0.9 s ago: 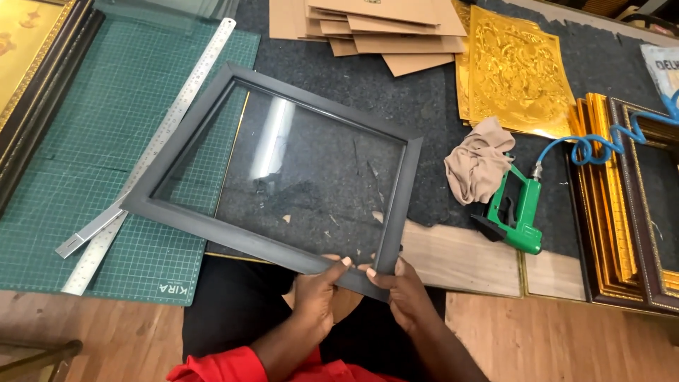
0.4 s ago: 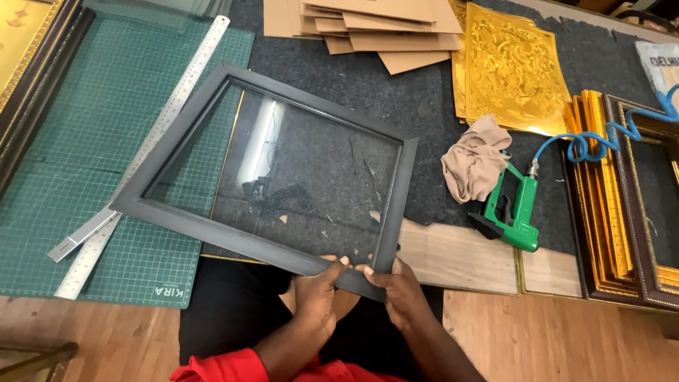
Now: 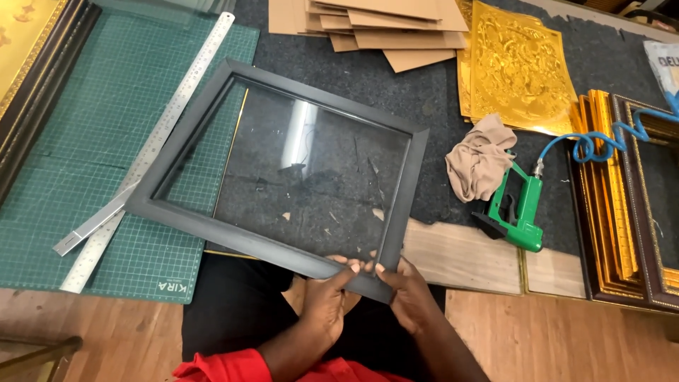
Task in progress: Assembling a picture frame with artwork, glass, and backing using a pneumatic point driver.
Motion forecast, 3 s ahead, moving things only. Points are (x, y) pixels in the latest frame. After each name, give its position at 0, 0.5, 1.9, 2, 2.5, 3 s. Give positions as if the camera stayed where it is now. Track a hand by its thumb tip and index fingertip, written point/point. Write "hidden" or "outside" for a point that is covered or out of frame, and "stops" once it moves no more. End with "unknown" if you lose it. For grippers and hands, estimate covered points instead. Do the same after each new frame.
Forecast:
right hand: (378, 267)/(373, 253) (383, 262)/(376, 254) (369, 269)/(373, 248) (371, 270)/(374, 249) (378, 262)/(373, 250) (394, 221)/(375, 214)

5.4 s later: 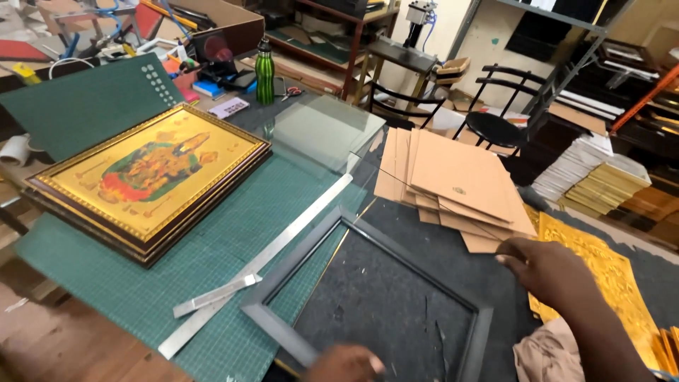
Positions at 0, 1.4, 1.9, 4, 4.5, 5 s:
clear glass pane: (398, 260) (300, 134) stops
right hand: (512, 259)/(520, 253) (334, 152)/(346, 153) (320, 162)/(335, 158) unknown

